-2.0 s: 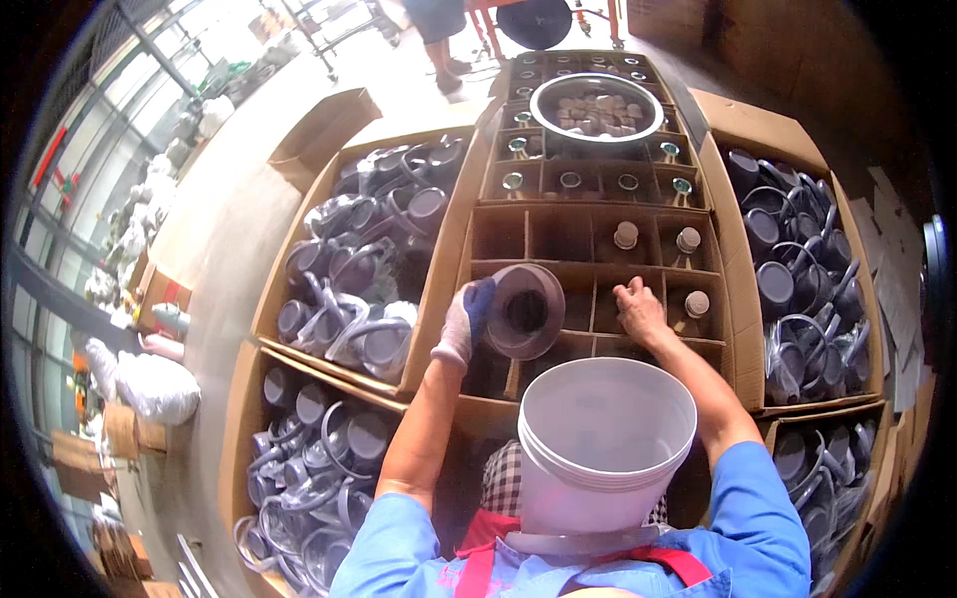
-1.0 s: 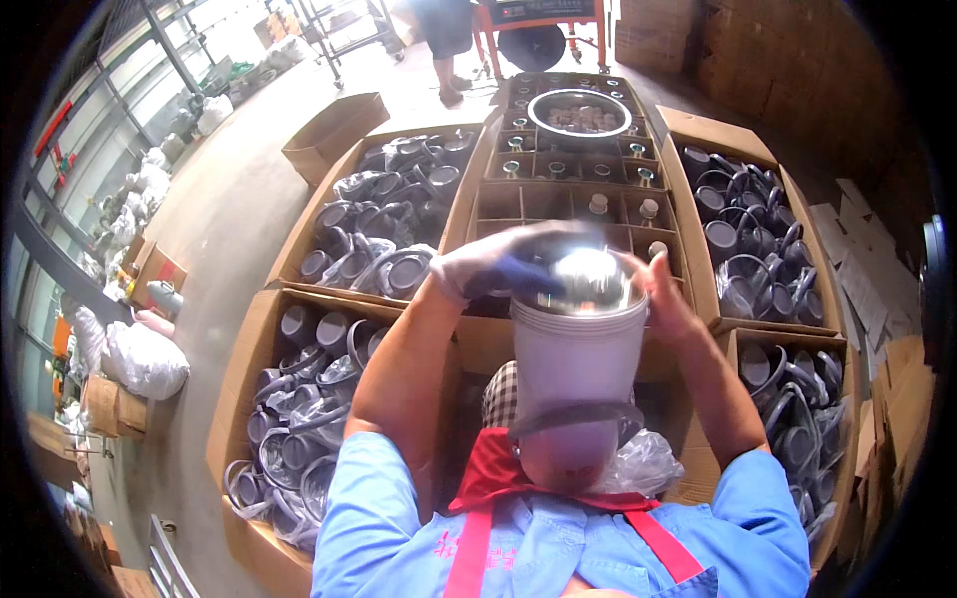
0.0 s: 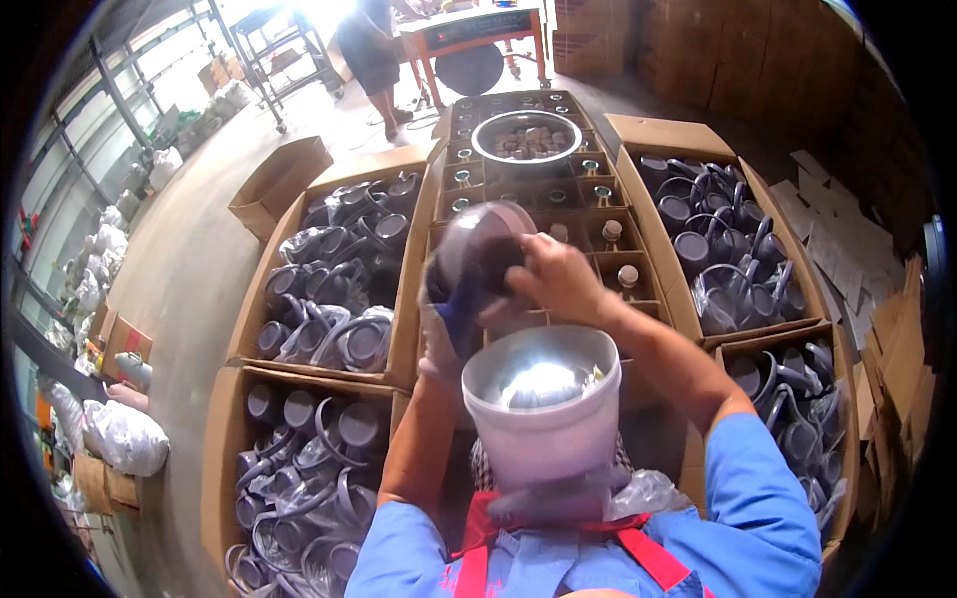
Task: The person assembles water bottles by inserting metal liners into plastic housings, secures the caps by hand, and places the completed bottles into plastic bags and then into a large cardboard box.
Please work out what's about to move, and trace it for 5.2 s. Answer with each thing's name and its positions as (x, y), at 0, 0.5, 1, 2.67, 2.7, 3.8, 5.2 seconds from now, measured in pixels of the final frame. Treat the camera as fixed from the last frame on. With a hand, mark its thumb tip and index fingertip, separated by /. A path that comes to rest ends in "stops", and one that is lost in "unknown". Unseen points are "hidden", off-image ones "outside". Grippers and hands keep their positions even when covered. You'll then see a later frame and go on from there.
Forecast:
lavender plastic flask housing with handle: (544, 431) (544, 431) (565, 431) (542, 437) (552, 434) (629, 562) (544, 542)
round gray-purple base cap: (481, 266) (447, 229) (560, 352) (544, 359) (559, 354) (670, 542) (474, 518)
left hand: (478, 271)/(474, 248) (455, 262)/(397, 225) (559, 420)/(567, 353) (492, 365)/(506, 333) (515, 358)/(524, 325) outside/(671, 596) (377, 566)/(408, 536)
right hand: (508, 281)/(518, 239) (518, 206)/(489, 213) (624, 285)/(553, 325) (618, 263)/(554, 298) (622, 246)/(556, 287) (712, 522)/(688, 525) (745, 245)/(732, 239)

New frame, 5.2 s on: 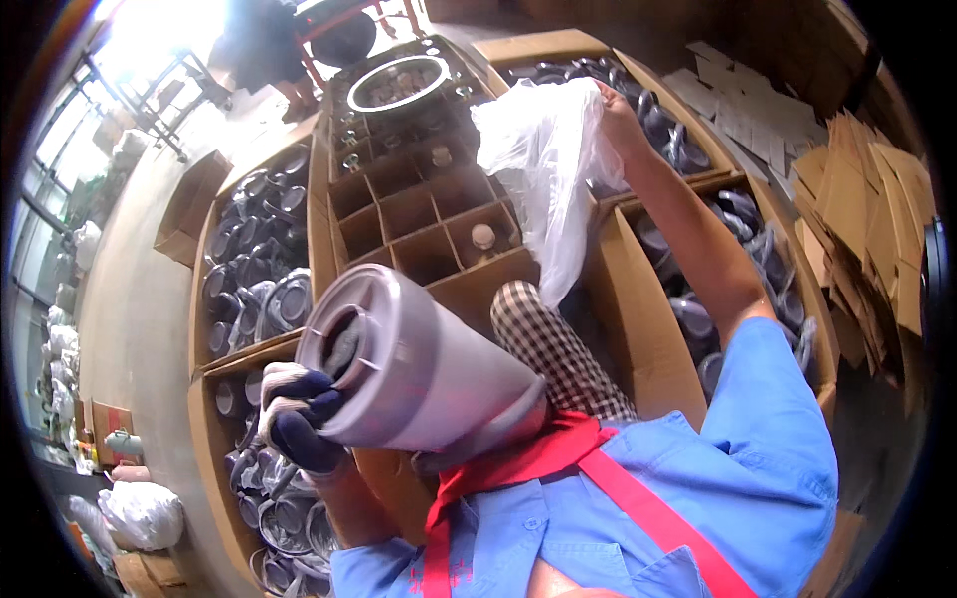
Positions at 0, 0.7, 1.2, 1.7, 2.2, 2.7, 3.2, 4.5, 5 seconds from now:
lavender plastic flask housing with handle: (449, 386) (448, 331) (448, 331) (448, 331) (448, 331) (448, 331) (421, 352) (286, 238) (265, 236)
round gray-purple base cap: (354, 353) (399, 254) (399, 254) (399, 254) (399, 254) (399, 254) (375, 279) hidden hidden
translucent plastic bag: (546, 164) (410, 188) (387, 156) (398, 136) (433, 166) (403, 188) (392, 306) (289, 239) (251, 240)
left hand: (289, 422)/(328, 409) (300, 175)/(317, 158) (281, 165)/(291, 149) (374, 194)/(378, 181) (359, 213)/(361, 195) (394, 233)/(401, 227) (363, 407)/(368, 386) (279, 267)/(279, 265) (250, 261)/(240, 253)
right hand: (571, 92)/(561, 93) (516, 182)/(502, 185) (417, 121)/(414, 135) (475, 147)/(458, 171) (442, 122)/(426, 118) (501, 137)/(491, 143) (555, 410)/(518, 377) (333, 191)/(351, 195) (215, 224)/(225, 228)

